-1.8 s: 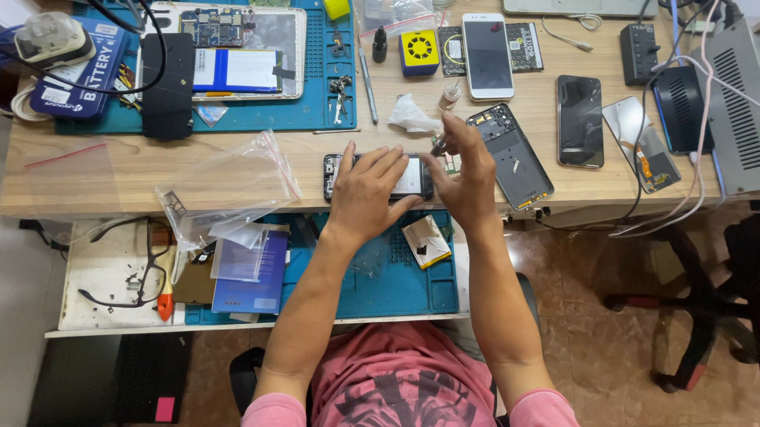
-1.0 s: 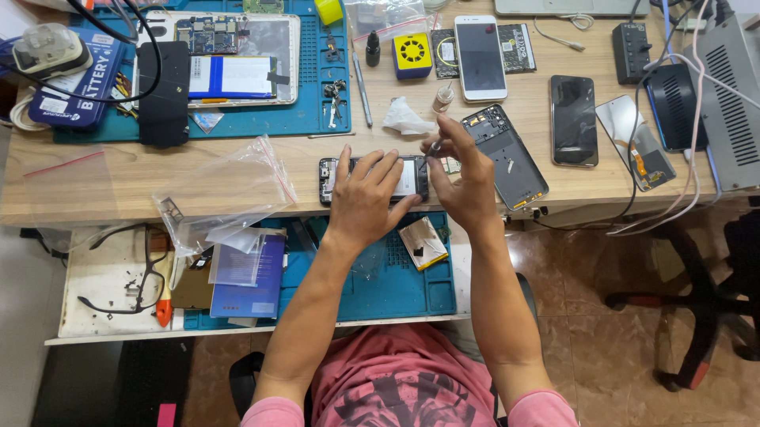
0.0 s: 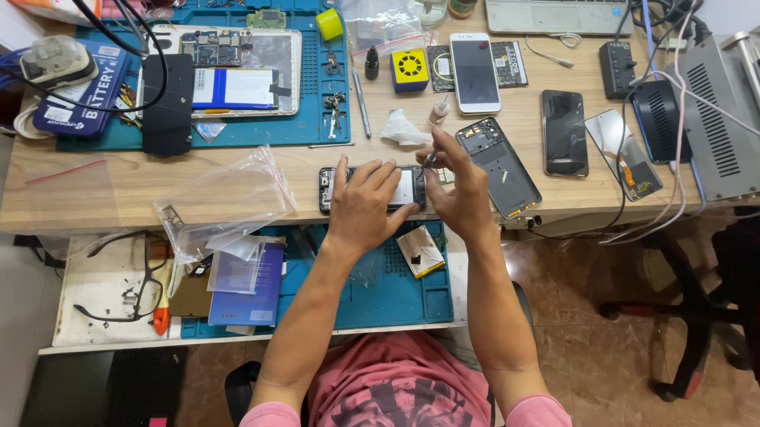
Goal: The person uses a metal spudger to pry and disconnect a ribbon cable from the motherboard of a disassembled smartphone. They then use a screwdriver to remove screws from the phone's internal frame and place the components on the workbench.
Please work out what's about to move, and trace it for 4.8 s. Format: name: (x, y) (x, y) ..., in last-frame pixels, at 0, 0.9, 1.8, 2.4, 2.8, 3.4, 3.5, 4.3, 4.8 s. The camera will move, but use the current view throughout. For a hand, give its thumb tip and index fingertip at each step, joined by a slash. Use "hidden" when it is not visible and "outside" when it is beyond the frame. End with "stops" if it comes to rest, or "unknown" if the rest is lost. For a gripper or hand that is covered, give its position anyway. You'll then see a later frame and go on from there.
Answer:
precision screwdriver with red cap: (430, 159) (448, 154) (454, 151) (449, 154) (446, 155) (434, 161) (431, 161) (435, 158) (439, 157)
left hand: (417, 205)/(400, 172) (420, 194)/(413, 171) (416, 173)/(408, 176) (407, 172)/(413, 172) (410, 179)/(407, 180) (406, 168)/(403, 170) (403, 166)/(406, 161) (407, 169)/(407, 162) (404, 172)/(407, 161)
right hand: (423, 167)/(436, 130) (435, 162)/(476, 120) (442, 160)/(479, 116) (437, 161)/(472, 115) (434, 164)/(465, 118) (423, 166)/(429, 135) (424, 169)/(428, 132) (423, 168)/(446, 126) (430, 166)/(448, 128)

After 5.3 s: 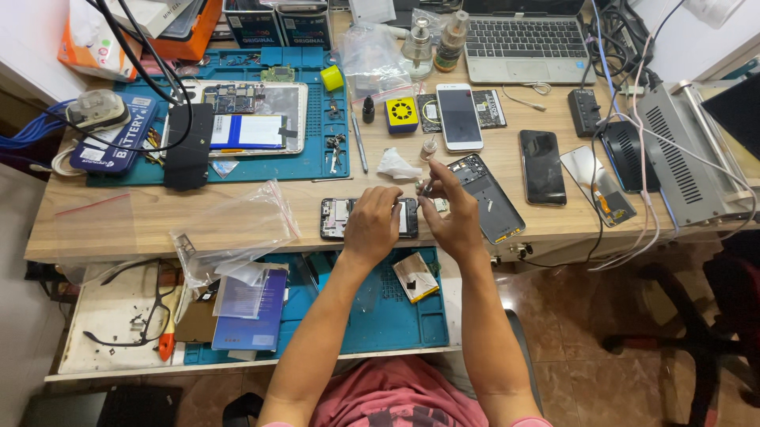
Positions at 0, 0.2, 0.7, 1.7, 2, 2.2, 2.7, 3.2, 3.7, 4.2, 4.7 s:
precision screwdriver with red cap: (426, 189) (429, 188) (427, 189) (430, 188) (438, 183) (434, 185) (435, 185) (437, 183) (445, 176) (448, 176) (489, 171)
left hand: (399, 205)/(403, 193) (399, 205)/(402, 193) (400, 206)/(401, 195) (400, 206)/(403, 195) (407, 208)/(405, 199) (406, 210)/(406, 202) (408, 210)/(407, 203) (408, 210)/(407, 203) (404, 204)/(404, 202) (412, 212)/(411, 208) (408, 218)/(407, 210)
right hand: (422, 196)/(433, 159) (420, 195)/(437, 161) (421, 196)/(434, 162) (423, 197)/(445, 157) (426, 193)/(461, 151) (423, 195)/(452, 152) (424, 194)/(454, 153) (425, 192)/(461, 152) (432, 185)/(477, 152) (435, 185)/(477, 149) (469, 174)/(528, 148)

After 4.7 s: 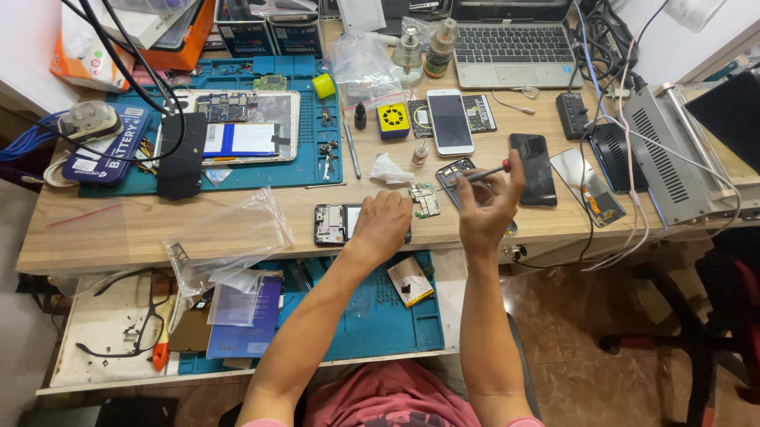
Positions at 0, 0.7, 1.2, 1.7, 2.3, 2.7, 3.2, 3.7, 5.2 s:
precision screwdriver with red cap: (480, 176) (538, 177) (434, 182) (427, 184) (414, 186) stops
left hand: (402, 223)/(401, 215) (471, 192)/(478, 187) (391, 220)/(391, 204) stops
right hand: (461, 178)/(517, 152) (523, 174)/(587, 169) (423, 190)/(457, 155) (416, 192)/(448, 159) (410, 193)/(413, 159) (415, 189)/(427, 156) (411, 193)/(425, 158) (417, 193)/(425, 159) (410, 194)/(427, 156)

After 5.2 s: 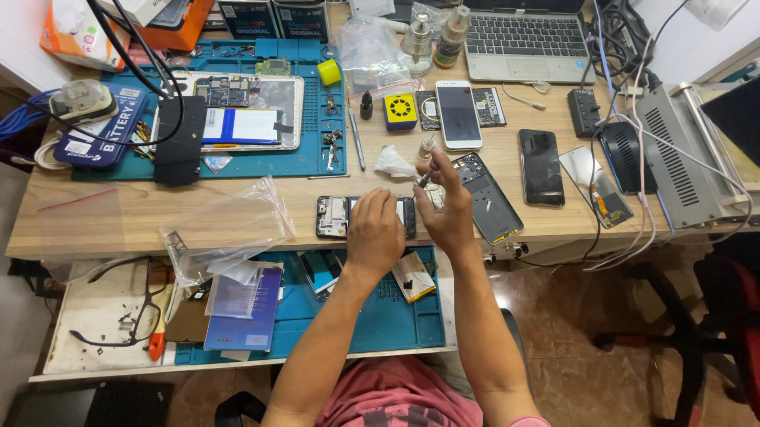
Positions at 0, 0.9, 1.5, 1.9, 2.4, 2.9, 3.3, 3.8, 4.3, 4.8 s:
right hand: (416, 188)/(436, 149) (421, 193)/(456, 149) (424, 185)/(456, 149) (425, 185)/(459, 147) (425, 186)/(461, 147) (427, 186)/(461, 148) (423, 188)/(452, 154) (419, 188)/(445, 154) (417, 186)/(440, 152) (410, 187)/(426, 156)

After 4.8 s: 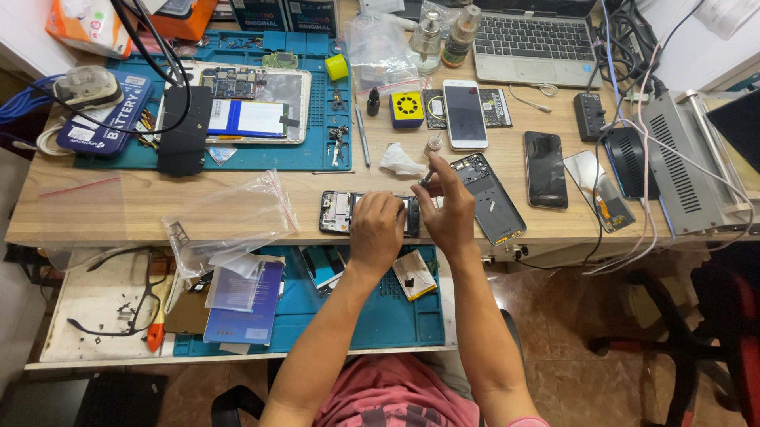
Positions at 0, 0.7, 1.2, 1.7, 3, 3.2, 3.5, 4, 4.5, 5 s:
right hand: (416, 185)/(434, 154) (427, 185)/(463, 150) (422, 188)/(447, 152) (421, 187)/(441, 151) stops

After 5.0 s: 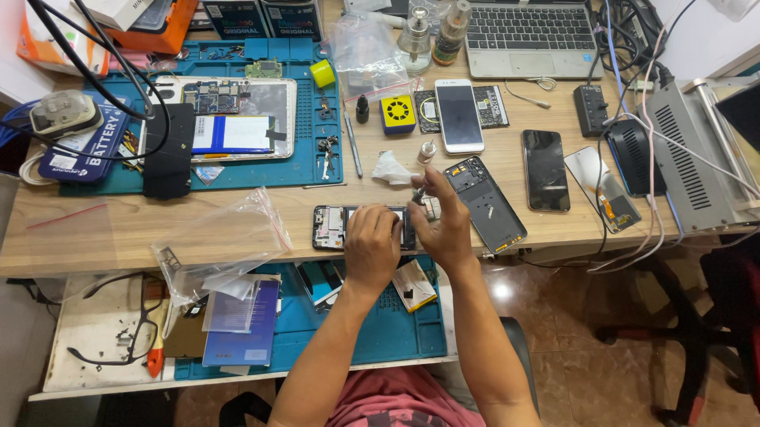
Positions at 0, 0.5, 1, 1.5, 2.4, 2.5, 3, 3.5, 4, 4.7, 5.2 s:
precision screwdriver with red cap: (419, 195) (422, 195) (421, 195) (425, 193) (463, 190) (469, 189) (572, 194) (477, 196) (440, 221) stops
left hand: (399, 222)/(397, 220) (400, 221)/(398, 221) (400, 222)/(397, 221) (401, 221)/(398, 220) (421, 205)/(424, 203) (425, 204)/(427, 203) (491, 213)/(491, 207) (396, 259)/(398, 220) stops
right hand: (410, 201)/(430, 167) (410, 203)/(437, 165) (411, 203)/(438, 167) (417, 202)/(442, 164) (444, 201)/(503, 166) (449, 200)/(509, 166) (548, 187)/(630, 192) (454, 206)/(515, 174) (427, 231)/(465, 196) (425, 228)/(460, 197) (422, 226)/(460, 197)

